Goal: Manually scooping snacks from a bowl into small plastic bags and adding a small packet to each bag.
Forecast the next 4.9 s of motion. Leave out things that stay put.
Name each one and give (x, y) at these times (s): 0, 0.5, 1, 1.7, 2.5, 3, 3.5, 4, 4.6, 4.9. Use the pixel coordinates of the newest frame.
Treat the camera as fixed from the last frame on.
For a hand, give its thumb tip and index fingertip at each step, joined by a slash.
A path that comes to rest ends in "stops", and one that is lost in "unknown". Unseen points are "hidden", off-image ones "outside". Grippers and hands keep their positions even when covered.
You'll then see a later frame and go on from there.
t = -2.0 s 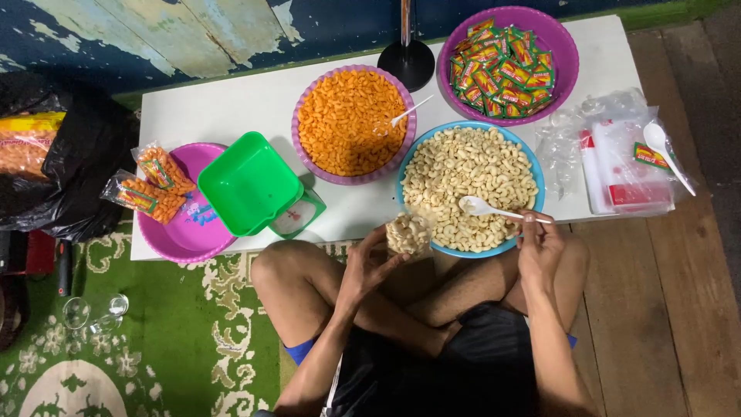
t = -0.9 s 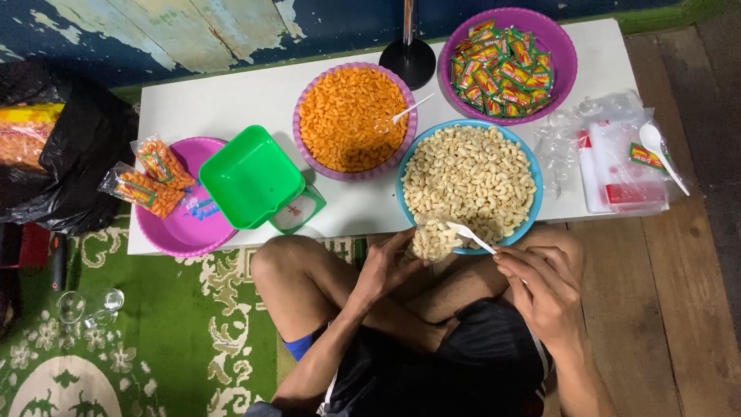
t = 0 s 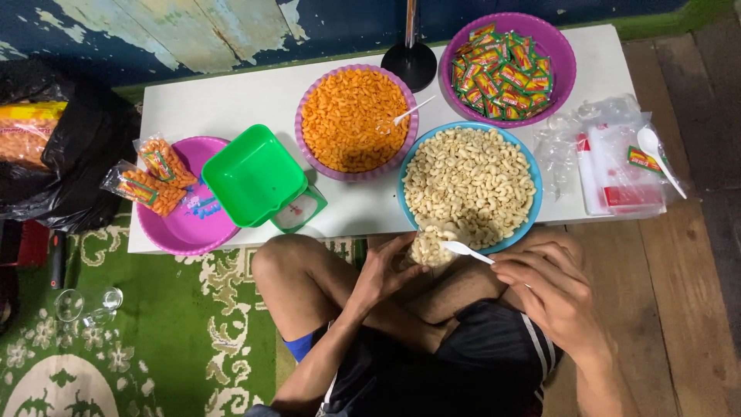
white plastic spoon: (476, 256) (470, 250) (482, 259) (476, 260) (479, 255) (471, 244) (468, 255) (474, 253) (499, 239) (532, 209)
clear bag of pale snacks: (433, 247) (432, 248) (431, 249) (430, 250) (429, 249) (435, 252) (437, 252) (437, 249) (431, 244) (419, 231)
left hand: (425, 270)/(416, 233) (424, 273)/(416, 236) (423, 274)/(415, 237) (425, 274)/(415, 237) (425, 274)/(416, 235) (430, 280)/(420, 234) (430, 275)/(424, 235) (429, 275)/(422, 236) (429, 272)/(420, 230) (413, 258)/(407, 222)
right hand: (504, 282)/(497, 268) (490, 276)/(483, 263) (510, 282)/(505, 276) (495, 279)/(489, 268) (502, 270)/(500, 263) (492, 268)/(490, 262) (489, 288)/(480, 273) (493, 284)/(489, 271) (532, 257)/(531, 245) (563, 218)/(557, 214)

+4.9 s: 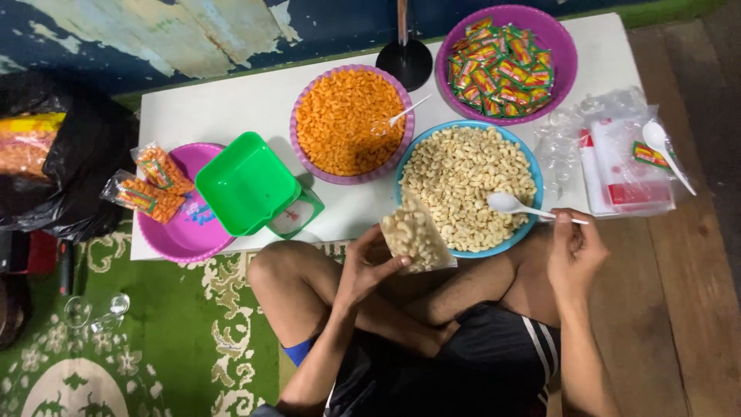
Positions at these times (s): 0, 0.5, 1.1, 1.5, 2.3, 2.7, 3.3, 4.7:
white plastic spoon: (529, 210) (495, 216) (507, 215) stops
clear bag of pale snacks: (415, 235) (395, 216) (426, 153) (443, 107) (448, 150) (419, 242) (387, 276) (397, 266)
small green, red and yellow packet: hidden hidden hidden hidden (520, 86) (465, 192) (408, 263) (406, 259)
left hand: (409, 263)/(402, 226) (395, 243)/(379, 206) (427, 178)/(408, 146) (446, 128)/(428, 101) (448, 173)/(430, 137) (417, 265)/(407, 225) (385, 300)/(378, 257) (390, 289)/(384, 249)
right hand: (561, 218)/(555, 214) (514, 217)/(512, 218) (529, 127)/(532, 119) (495, 100)/(502, 77) (516, 81)/(518, 69) (479, 191)/(479, 179) (423, 254)/(422, 258) (418, 256)/(418, 250)

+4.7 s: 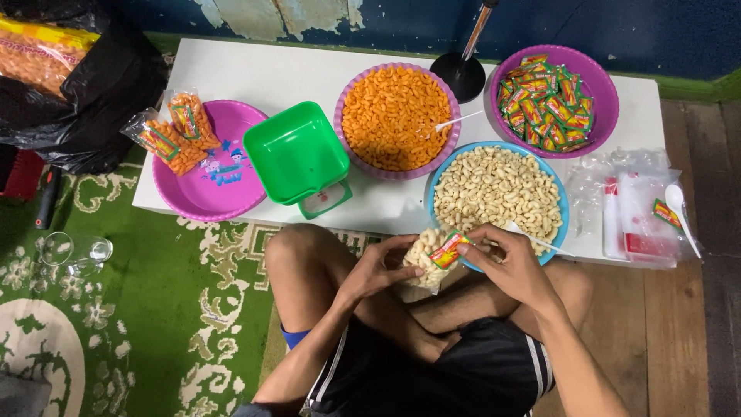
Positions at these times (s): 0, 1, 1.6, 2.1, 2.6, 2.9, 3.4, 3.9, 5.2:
clear bag of pale snacks: (431, 258) (427, 264) (428, 246) (420, 227) (415, 220) (416, 223) (433, 232) (438, 241) (437, 265)
small green, red and yellow packet: (449, 251) (445, 258) (452, 243) (444, 233) (433, 223) (427, 224) (441, 229) (452, 238) (444, 262)
left hand: (423, 278)/(418, 241) (419, 273)/(420, 241) (412, 249)/(408, 224) (401, 222)/(388, 206) (394, 206)/(383, 192) (399, 228)/(400, 212) (418, 225)/(422, 222) (442, 229)/(448, 228) (424, 241)/(431, 243)
right hand: (462, 251)/(463, 245) (456, 249)/(458, 262) (465, 241)/(467, 245) (457, 235)/(455, 235) (447, 230)/(447, 229) (441, 222)/(441, 220) (453, 223)/(450, 227) (462, 223)/(455, 224) (464, 267)/(454, 254)

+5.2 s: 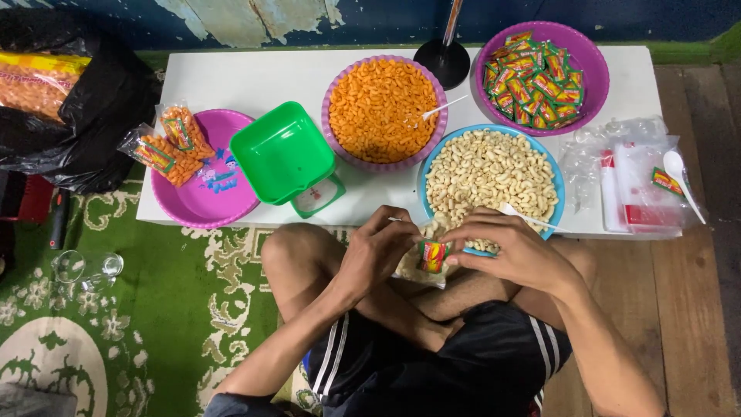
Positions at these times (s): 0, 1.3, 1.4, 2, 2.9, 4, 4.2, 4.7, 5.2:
clear bag of pale snacks: (426, 259) (441, 242) (444, 243) (443, 249) (438, 265) (434, 262) (436, 261) (439, 263) (434, 249)
small green, red and yellow packet: (433, 256) (436, 233) (439, 234) (438, 244) (438, 266) (432, 263) (436, 265) (437, 268) (427, 255)
left hand: (413, 237)/(419, 238) (405, 232)/(412, 215) (421, 244)/(420, 221) (448, 281)/(434, 227) (436, 284)/(424, 238) (437, 283)/(421, 239) (436, 283)/(419, 240) (442, 282)/(425, 239) (436, 275)/(414, 234)
right hand: (454, 260)/(443, 247) (448, 231)/(454, 232) (452, 230)/(457, 233) (458, 247)/(462, 249) (460, 264)/(459, 259) (447, 260)/(454, 256) (453, 263)/(459, 260) (454, 267)/(462, 264) (446, 271)/(448, 255)

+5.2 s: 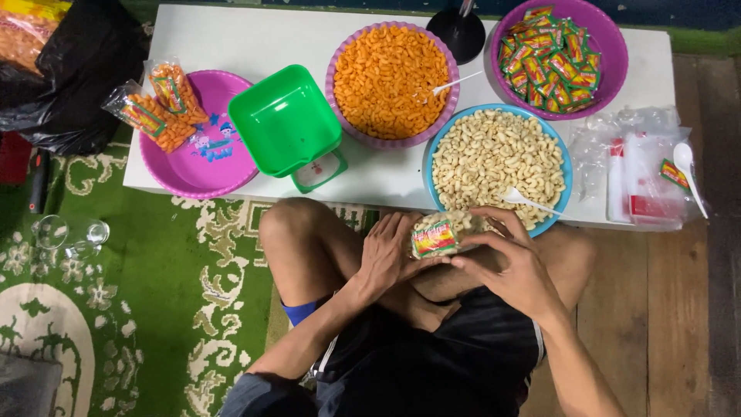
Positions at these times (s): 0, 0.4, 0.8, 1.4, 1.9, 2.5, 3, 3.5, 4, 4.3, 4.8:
clear bag of pale snacks: (442, 234) (458, 239) (458, 253) (450, 211) (418, 202) (346, 166) (266, 107) (251, 103) (252, 102) (255, 105) (258, 120)
small green, red and yellow packet: (434, 240) (449, 234) (453, 251) (444, 223) (416, 211) (346, 173) (264, 109) (248, 100) (250, 97) (254, 103) (255, 114)
left hand: (442, 261)/(421, 218) (444, 268)/(429, 206) (435, 237)/(455, 219) (428, 216)/(424, 216) (395, 202)/(390, 203) (294, 163)/(293, 164) (221, 112)/(210, 104) (210, 103)/(199, 102) (207, 105)/(190, 83) (217, 110)/(209, 94) (215, 120)/(213, 116)
right hand: (456, 258)/(458, 242) (468, 243)/(465, 239) (481, 256)/(471, 252) (475, 233)/(477, 228) (452, 202)/(448, 199) (376, 142)/(370, 138) (275, 74)/(275, 64) (249, 68)/(248, 52) (244, 72)/(241, 52) (249, 68)/(245, 58) (244, 83)/(242, 72)

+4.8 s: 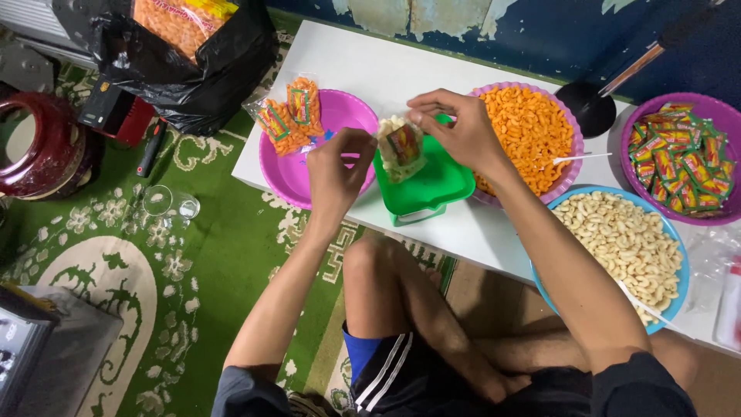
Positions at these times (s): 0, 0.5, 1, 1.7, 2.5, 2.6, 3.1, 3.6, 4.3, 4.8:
small green, red and yellow packet: (402, 144) (388, 137) (391, 135) (391, 135) (391, 135) (391, 135) (391, 135) (391, 135) (391, 135) (400, 150)
left hand: (373, 143)/(372, 140) (367, 144)/(362, 138) (360, 149)/(351, 136) (369, 235)/(366, 226) (512, 350)/(511, 289) (486, 316)/(486, 267) (506, 324)/(511, 273) (434, 319)/(431, 267) (364, 137)/(354, 130) (375, 136)/(375, 133)
right hand: (411, 116)/(410, 106) (399, 121)/(395, 107) (422, 131)/(418, 109) (507, 200)/(503, 188) (477, 344)/(462, 304) (464, 355)/(461, 308) (504, 384)/(492, 339) (513, 392)/(473, 392) (412, 117)/(411, 106) (418, 111)/(413, 114)

